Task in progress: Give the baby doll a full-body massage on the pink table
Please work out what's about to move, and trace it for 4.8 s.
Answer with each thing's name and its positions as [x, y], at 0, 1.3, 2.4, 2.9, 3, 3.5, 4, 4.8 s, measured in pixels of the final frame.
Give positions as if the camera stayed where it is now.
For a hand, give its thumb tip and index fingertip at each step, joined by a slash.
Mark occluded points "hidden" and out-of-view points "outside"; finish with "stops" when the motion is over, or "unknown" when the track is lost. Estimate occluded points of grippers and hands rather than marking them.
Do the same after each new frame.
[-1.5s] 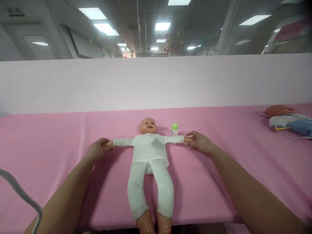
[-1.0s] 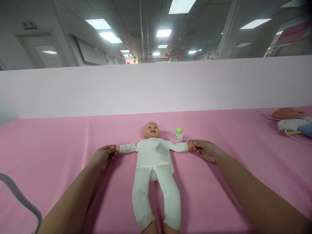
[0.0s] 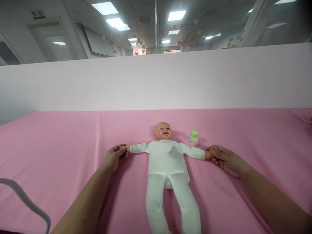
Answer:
right hand: [212, 150]/[208, 151] [207, 149]/[202, 149] [207, 150]/[208, 152] [208, 148]/[205, 147] [208, 150]/[205, 146] [208, 147]/[209, 153] [209, 151]/[206, 149] [209, 150]/[205, 148]

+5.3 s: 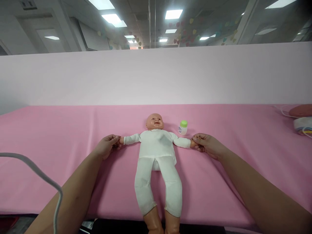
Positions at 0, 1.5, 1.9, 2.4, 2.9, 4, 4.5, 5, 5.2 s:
left hand: [121, 137]/[120, 140] [119, 140]/[120, 137] [120, 140]/[119, 136] [127, 128]/[123, 125] [152, 140]/[155, 137] [130, 129]/[129, 129] [146, 145]/[152, 137] [145, 143]/[147, 133] [132, 130]/[133, 128]
right hand: [193, 138]/[193, 142] [196, 138]/[194, 137] [193, 140]/[196, 140] [186, 131]/[189, 126] [166, 141]/[161, 139] [186, 132]/[187, 132] [170, 147]/[162, 144] [171, 143]/[166, 137] [187, 128]/[189, 124]

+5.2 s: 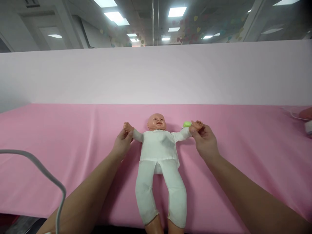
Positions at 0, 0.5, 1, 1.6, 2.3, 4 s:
left hand: [133, 131]/[134, 128] [126, 131]/[127, 132] [150, 144]/[151, 135] [142, 135]/[144, 133] [127, 131]/[127, 132] [127, 130]/[128, 131]
right hand: [191, 129]/[194, 125] [192, 135]/[193, 132] [172, 147]/[166, 141] [178, 141]/[175, 134] [192, 133]/[199, 129] [193, 134]/[200, 129]

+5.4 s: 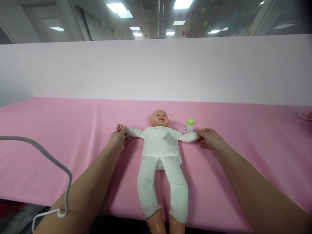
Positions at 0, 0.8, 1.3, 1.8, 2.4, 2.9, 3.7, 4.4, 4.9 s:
left hand: [127, 128]/[127, 129] [153, 138]/[154, 131] [146, 132]/[147, 127] [128, 127]/[127, 129] [149, 134]/[150, 128] [151, 135]/[153, 129] [130, 127]/[129, 129] [154, 139]/[158, 133] [128, 126]/[128, 126]
right hand: [194, 133]/[197, 133] [176, 144]/[170, 139] [180, 138]/[179, 130] [193, 133]/[197, 132] [178, 139]/[177, 131] [174, 142]/[173, 133] unknown

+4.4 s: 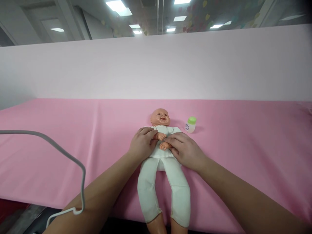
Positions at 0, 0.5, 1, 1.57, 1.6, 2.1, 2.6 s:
left hand: [155, 139]/[159, 133] [128, 126]/[128, 126] [129, 124]/[129, 126] [155, 140]/[158, 134] [155, 141]/[159, 135] [144, 129]/[144, 125] [129, 128]/[128, 127]
right hand: [173, 145]/[163, 143] [199, 126]/[204, 124] [198, 128]/[204, 126] [175, 145]/[167, 141] [175, 145]/[166, 142] [185, 132]/[189, 126] [197, 132]/[201, 130]

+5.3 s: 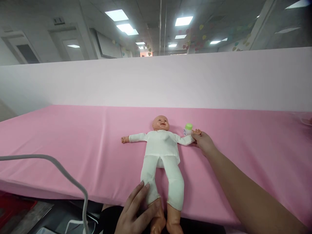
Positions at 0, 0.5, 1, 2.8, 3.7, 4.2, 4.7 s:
left hand: [158, 233]/[156, 207] [129, 201]/[124, 182] [135, 218]/[131, 198] [150, 219]/[150, 201] [152, 197]/[152, 183] [146, 228]/[145, 206] [143, 203]/[144, 187]
right hand: [191, 134]/[193, 134] [191, 134]/[193, 133] [192, 130]/[195, 125] [190, 132]/[196, 128] [178, 136]/[178, 129] unknown

